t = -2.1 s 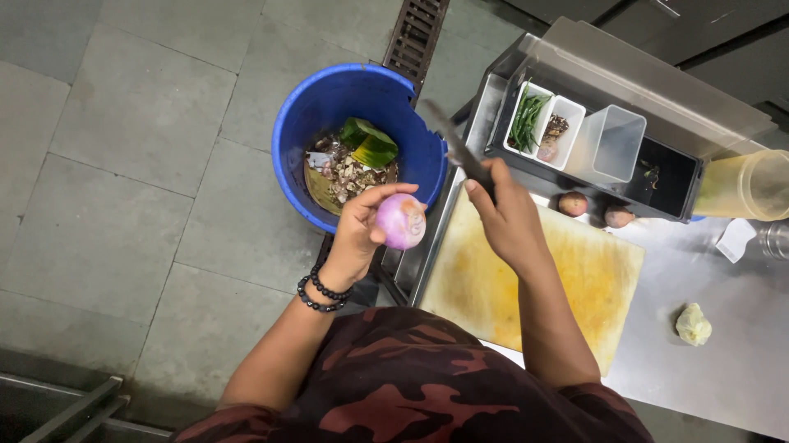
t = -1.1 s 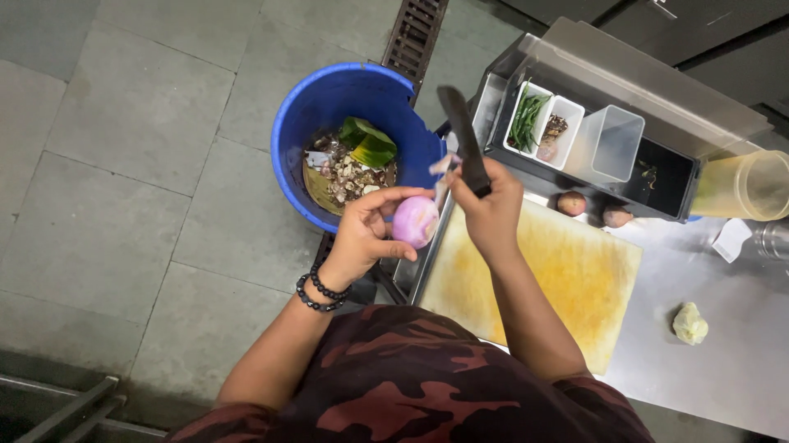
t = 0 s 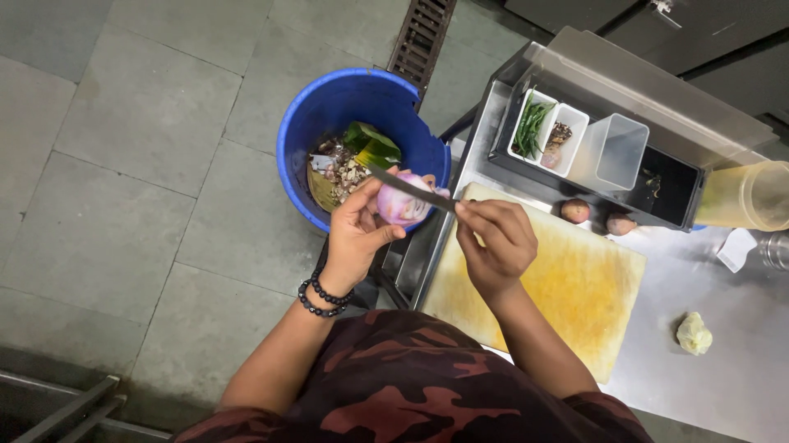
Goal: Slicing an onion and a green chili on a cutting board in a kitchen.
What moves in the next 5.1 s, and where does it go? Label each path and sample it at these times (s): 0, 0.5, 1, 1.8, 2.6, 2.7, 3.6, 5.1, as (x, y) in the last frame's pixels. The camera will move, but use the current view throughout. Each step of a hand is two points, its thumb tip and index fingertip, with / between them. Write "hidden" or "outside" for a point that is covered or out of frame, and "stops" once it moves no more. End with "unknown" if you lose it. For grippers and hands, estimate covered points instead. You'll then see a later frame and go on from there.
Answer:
black-handled knife: (434, 199) (465, 202) (473, 162) (445, 183) (412, 240) (414, 241) (412, 239) (431, 203)
peeled red onion: (403, 199) (410, 207) (404, 223) (393, 227) (389, 229) (391, 231) (393, 236) (398, 214)
left hand: (407, 233)/(394, 171) (411, 241)/(408, 179) (397, 221)/(396, 182) (395, 227)/(419, 194) (330, 190)/(409, 159) (354, 186)/(409, 158) (378, 198)/(416, 158) (418, 240)/(401, 195)
right hand: (460, 211)/(461, 204) (440, 213)/(451, 207) (453, 187)/(461, 187) (453, 208)/(453, 198) (441, 250)/(434, 237) (441, 246)/(435, 237) (436, 248)/(433, 238) (443, 215)/(447, 198)

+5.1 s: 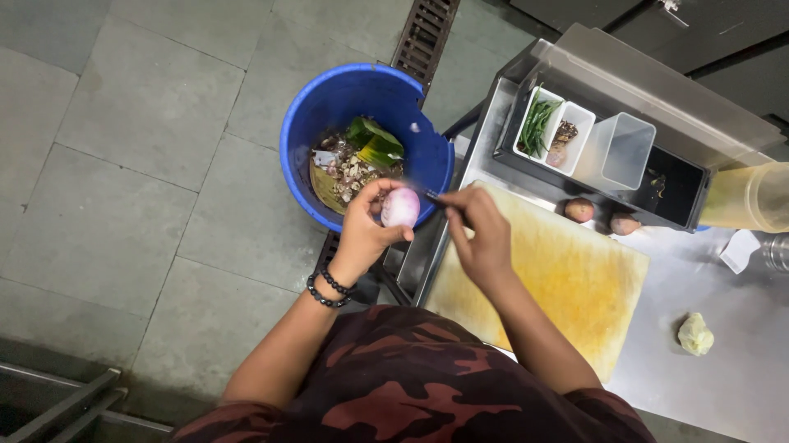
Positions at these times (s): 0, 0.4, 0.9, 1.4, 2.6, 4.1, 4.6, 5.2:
black-handled knife: (434, 198) (426, 221) (430, 224) (465, 214) (533, 172) (557, 291) (539, 281) (537, 277)
peeled red onion: (401, 209) (416, 216) (417, 219) (422, 225) (421, 221) (517, 246) (542, 249) (544, 248)
left hand: (420, 235)/(403, 190) (395, 226)/(421, 198) (390, 225)/(422, 199) (419, 232)/(427, 207) (427, 243)/(430, 194) (522, 272)/(522, 225) (538, 261)/(539, 237) (540, 260)/(541, 235)
right hand: (445, 211)/(450, 193) (441, 229)/(447, 229) (451, 227)/(459, 231) (448, 217)/(458, 197) (481, 185)/(479, 183) (548, 306)/(547, 311) (530, 305)/(544, 308) (528, 303)/(543, 302)

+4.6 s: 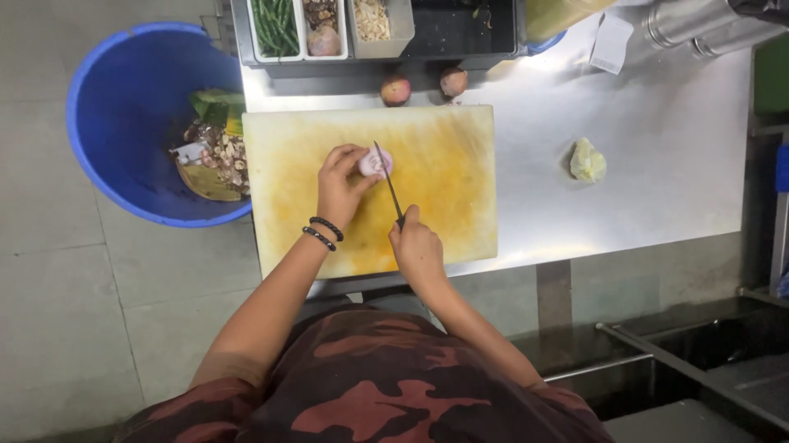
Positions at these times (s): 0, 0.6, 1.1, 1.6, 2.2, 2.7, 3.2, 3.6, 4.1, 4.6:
black-handled knife: (393, 197) (395, 192) (399, 210) (419, 226) (390, 186) (394, 193) (407, 217) (400, 196) (397, 196) (405, 210)
peeled red onion: (376, 164) (379, 161) (385, 160) (361, 171) (367, 176) (367, 170) stops
left hand: (378, 178)/(368, 151) (380, 175)/(370, 148) (385, 174)/(374, 148) (363, 184)/(357, 154) (359, 186)/(368, 172) (364, 175)/(366, 172) stops
right hand: (394, 225)/(410, 221) (396, 222)/(412, 214) (401, 242)/(415, 234) (419, 249)/(421, 241) (397, 208)/(392, 163) (403, 224)/(399, 180) (413, 238)/(403, 195) (406, 221)/(395, 178) (408, 221)/(396, 179) (414, 228)/(397, 187)

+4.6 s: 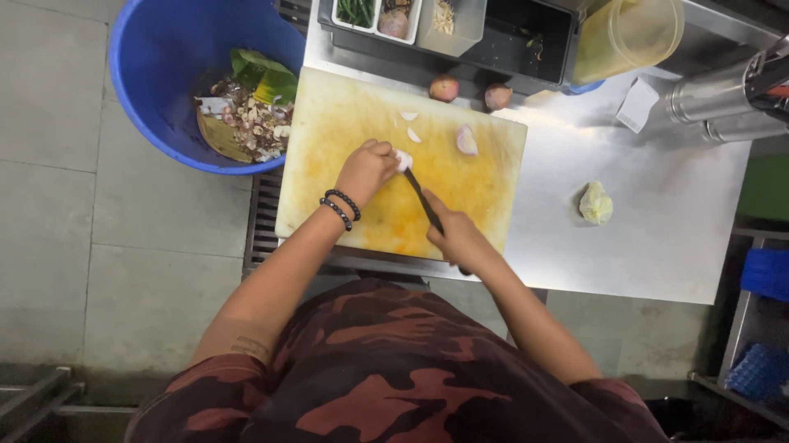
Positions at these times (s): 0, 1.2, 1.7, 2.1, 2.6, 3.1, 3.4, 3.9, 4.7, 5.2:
black-handled knife: (427, 207) (422, 184) (420, 175) (420, 184) (424, 206) (430, 210) (433, 209) (407, 211) (381, 227) (386, 200)
peeled red onion: (402, 160) (402, 160) (402, 157) (400, 157) (401, 157) (402, 157) (376, 161) (372, 168) stops
left hand: (394, 171)/(395, 167) (397, 169)/(396, 165) (395, 168)/(396, 165) (396, 169)/(397, 166) (399, 168)/(397, 165) (401, 169)/(398, 169) (377, 173)/(379, 168) (367, 172)/(366, 160) (366, 172)/(366, 169) (367, 175)/(363, 174)
right hand: (432, 225)/(423, 183) (426, 208)/(420, 166) (425, 202)/(420, 159) (425, 208)/(420, 168) (429, 222)/(423, 182) (433, 232)/(428, 190) (431, 235)/(433, 192) (404, 236)/(414, 194) (380, 248)/(391, 208) (377, 223)/(392, 184)

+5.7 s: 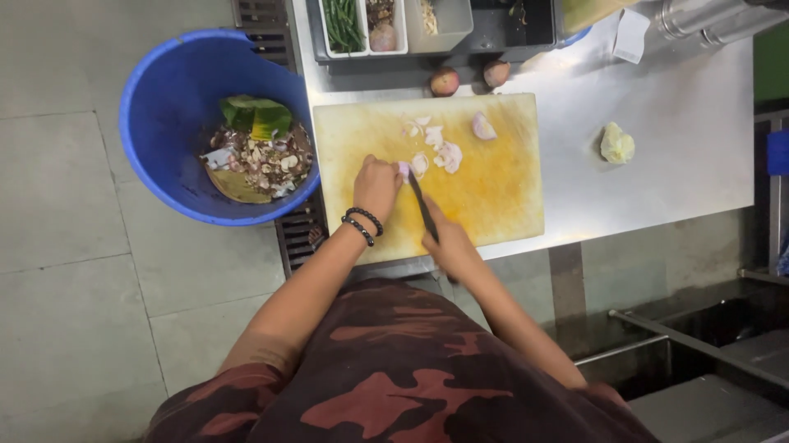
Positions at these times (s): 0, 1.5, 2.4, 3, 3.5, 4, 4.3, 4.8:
black-handled knife: (425, 213) (420, 223) (416, 204) (412, 227) (410, 204) (404, 182) (422, 229) (445, 218)
peeled red onion: (403, 171) (405, 173) (402, 177) (406, 173) (413, 172) (416, 174) (421, 173) (471, 151)
left hand: (399, 176)/(395, 174) (396, 176)/(395, 177) (394, 176)/(392, 182) (397, 174)/(395, 174) (401, 171)/(396, 178) (401, 174)/(399, 174) (403, 172)/(398, 176) (429, 160)/(429, 158)
right hand: (427, 235)/(430, 193) (422, 241)/(423, 198) (417, 224)/(418, 182) (417, 257)/(420, 214) (408, 235)/(420, 191) (401, 224)/(412, 184) (423, 256)/(429, 213) (444, 246)/(452, 207)

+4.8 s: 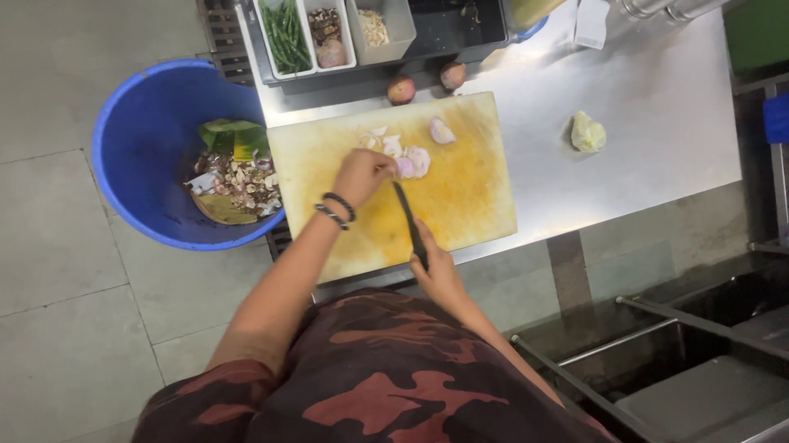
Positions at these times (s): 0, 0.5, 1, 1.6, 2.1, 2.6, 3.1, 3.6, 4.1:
black-handled knife: (412, 228) (423, 210) (431, 202) (438, 203) (433, 202) (429, 208) (427, 194) (436, 210) (443, 207)
green chili: hidden hidden hidden hidden hidden (306, 17) (363, 200) (359, 208) (360, 215)
left hand: (393, 171)/(394, 169) (270, 62)/(265, 45) (271, 31)/(260, 19) (282, 48)/(283, 46) (287, 43)/(288, 47) (313, 20)/(313, 22) (377, 178)/(368, 189) (354, 225)/(349, 215) (358, 225)/(351, 219)
right hand: (413, 256)/(418, 216) (426, 237)/(436, 191) (427, 227)/(444, 183) (431, 227)/(452, 184) (428, 227)/(448, 184) (424, 232)/(440, 190) (409, 215)/(409, 208) (420, 229)/(420, 218) (428, 226)/(428, 214)

